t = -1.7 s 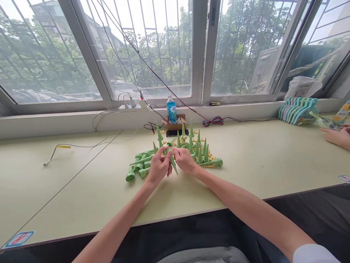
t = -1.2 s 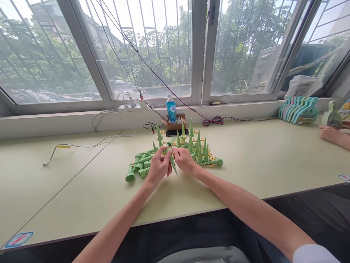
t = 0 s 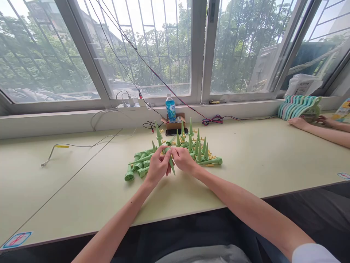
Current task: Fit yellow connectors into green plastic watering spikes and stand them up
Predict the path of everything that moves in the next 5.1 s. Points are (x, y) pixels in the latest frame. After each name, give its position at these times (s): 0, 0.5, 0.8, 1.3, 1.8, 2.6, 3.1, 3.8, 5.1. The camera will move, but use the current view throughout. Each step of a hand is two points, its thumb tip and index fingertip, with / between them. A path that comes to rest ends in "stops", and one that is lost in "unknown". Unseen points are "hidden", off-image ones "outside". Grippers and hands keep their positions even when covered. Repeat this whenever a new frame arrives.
green plastic watering spike: (171, 163) (171, 163) (171, 163) (171, 163) (168, 158) (164, 156) (166, 158) (166, 159) (171, 161)
left hand: (173, 151)/(173, 150) (173, 151)/(172, 150) (173, 151)/(172, 150) (173, 151)/(172, 151) (169, 146)/(167, 149) (167, 149)/(166, 156) (170, 150)/(169, 154) (170, 149)/(170, 152) (173, 153)/(173, 153)
right hand: (172, 148)/(173, 160) (172, 148)/(173, 160) (172, 148)/(173, 159) (171, 147)/(174, 159) (171, 143)/(175, 153) (170, 146)/(175, 154) (170, 148)/(176, 156) (169, 149)/(173, 157) (177, 140)/(180, 150)

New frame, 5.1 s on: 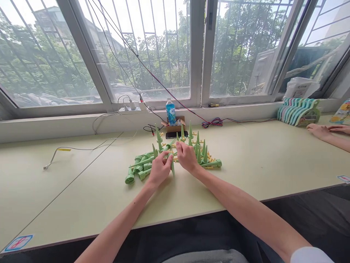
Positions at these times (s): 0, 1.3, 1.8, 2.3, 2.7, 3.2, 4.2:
green plastic watering spike: (172, 164) (173, 172) stops
right hand: (178, 143)/(180, 152) (175, 157)/(168, 158) (175, 159)/(170, 160) (176, 160)/(172, 163) (175, 160)/(173, 163) (174, 157)/(171, 159) (172, 158)/(170, 160)

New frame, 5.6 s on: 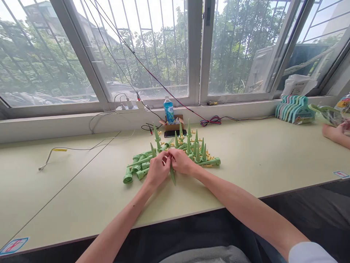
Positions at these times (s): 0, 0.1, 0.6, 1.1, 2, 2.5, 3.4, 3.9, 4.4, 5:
green plastic watering spike: (172, 172) (172, 172) (172, 171) (171, 170) (169, 172) (165, 164) stops
left hand: (171, 157)/(172, 159) (171, 157)/(172, 159) (171, 157)/(172, 159) (167, 156)/(167, 156) (171, 161)/(172, 163) (165, 153)/(164, 153) (164, 152)/(163, 153) stops
right hand: (171, 159)/(170, 161) (171, 159)/(170, 161) (172, 159)/(170, 161) (170, 155)/(171, 159) (172, 149)/(171, 153) (173, 147)/(173, 152) (170, 148)/(170, 153) (169, 149)/(169, 154) (167, 152)/(167, 155) (167, 152)/(168, 156)

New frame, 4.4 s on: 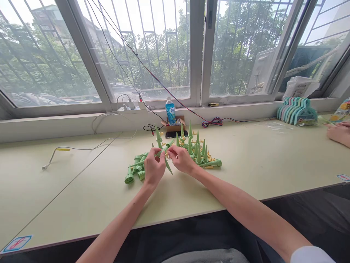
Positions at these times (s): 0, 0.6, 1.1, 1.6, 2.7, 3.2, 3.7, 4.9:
left hand: (165, 152)/(163, 153) (166, 152)/(163, 152) (170, 156)/(164, 149) (170, 155)/(164, 150) (171, 156)/(166, 151) stops

